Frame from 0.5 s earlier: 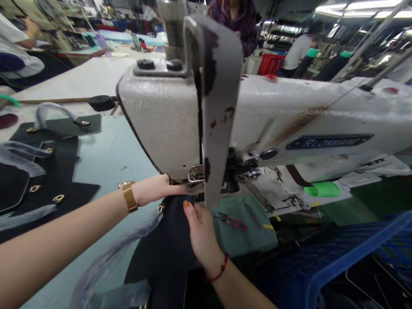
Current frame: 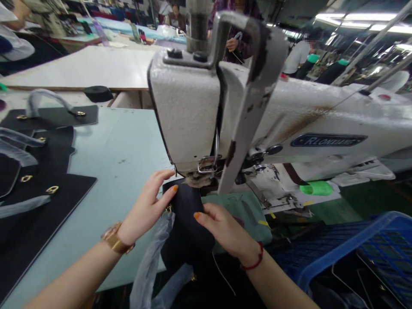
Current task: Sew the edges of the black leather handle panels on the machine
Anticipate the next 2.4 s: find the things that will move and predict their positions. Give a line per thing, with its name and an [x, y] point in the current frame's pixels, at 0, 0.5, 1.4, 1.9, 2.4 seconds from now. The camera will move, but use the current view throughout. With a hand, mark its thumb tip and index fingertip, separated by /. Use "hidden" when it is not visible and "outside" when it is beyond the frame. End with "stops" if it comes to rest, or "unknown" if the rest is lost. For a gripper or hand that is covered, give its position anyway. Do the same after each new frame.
black leather panel with plastic-wrapped handle: [185, 236] [183, 258] [184, 263] [185, 250] [183, 233]
left hand: [176, 191]/[176, 177] [182, 221]/[184, 216] [187, 223]/[186, 215] [187, 211]/[188, 206] [185, 198]/[188, 197]
right hand: [193, 214]/[194, 223] [196, 235]/[193, 232] [198, 235]/[200, 250] [197, 221]/[195, 233] [194, 206]/[192, 217]

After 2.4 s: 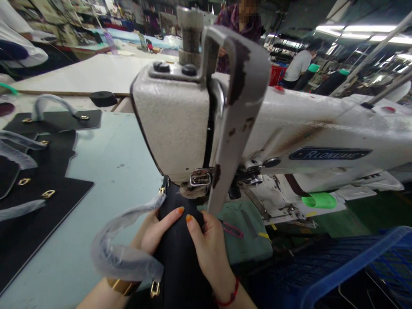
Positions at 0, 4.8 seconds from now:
black leather panel with plastic-wrapped handle: [178, 245] [171, 221]
left hand: [181, 206]/[184, 205] [179, 187]/[183, 183]
right hand: [190, 216]/[188, 227] [189, 205]/[190, 223]

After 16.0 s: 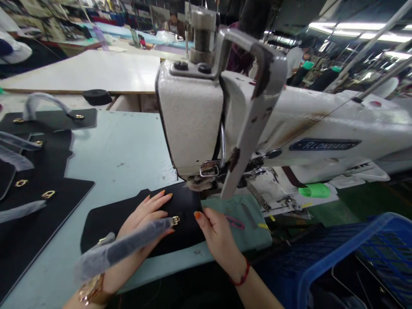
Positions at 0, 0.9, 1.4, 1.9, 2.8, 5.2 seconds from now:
black leather panel with plastic-wrapped handle: [143, 223] [128, 226] [127, 212] [125, 213] [126, 213] hidden
right hand: [197, 211]/[203, 228] [197, 208]/[205, 226] [195, 196]/[197, 214] [197, 213]/[196, 230] [196, 209]/[193, 232] [198, 229]/[193, 247]

